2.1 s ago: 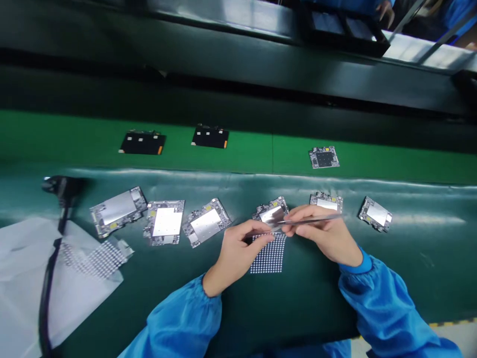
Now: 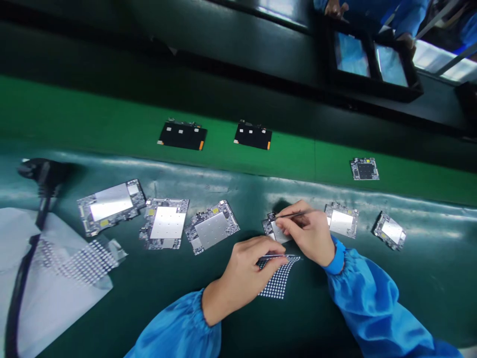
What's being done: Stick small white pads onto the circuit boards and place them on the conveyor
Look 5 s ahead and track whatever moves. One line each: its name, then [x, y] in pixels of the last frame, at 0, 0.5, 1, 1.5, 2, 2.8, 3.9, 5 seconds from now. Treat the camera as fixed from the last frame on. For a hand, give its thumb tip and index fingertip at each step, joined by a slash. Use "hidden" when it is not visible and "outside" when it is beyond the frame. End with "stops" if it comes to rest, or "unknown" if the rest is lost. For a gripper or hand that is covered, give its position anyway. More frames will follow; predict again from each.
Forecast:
metal tweezers: [292, 215] [296, 221] [314, 221] [327, 142] [276, 125] [335, 224] [315, 226] [309, 227]
sheet of small white pads: [277, 276] [277, 277] [279, 277] [280, 285] [276, 276] [273, 264] stops
circuit board with silver shield: [278, 228] [278, 228] [283, 225] [322, 150] [345, 150] stops
left hand: [286, 255]/[286, 258] [285, 255]/[286, 258] [285, 259]/[286, 261] [286, 265]/[288, 270] [279, 254]/[281, 256] [274, 241]/[275, 241] stops
right hand: [277, 219]/[278, 221] [279, 223]/[279, 224] [292, 230]/[293, 226] [325, 151]/[313, 151] [280, 128]/[281, 134] [328, 224]/[311, 232] [293, 233]/[296, 235] [288, 233]/[292, 237]

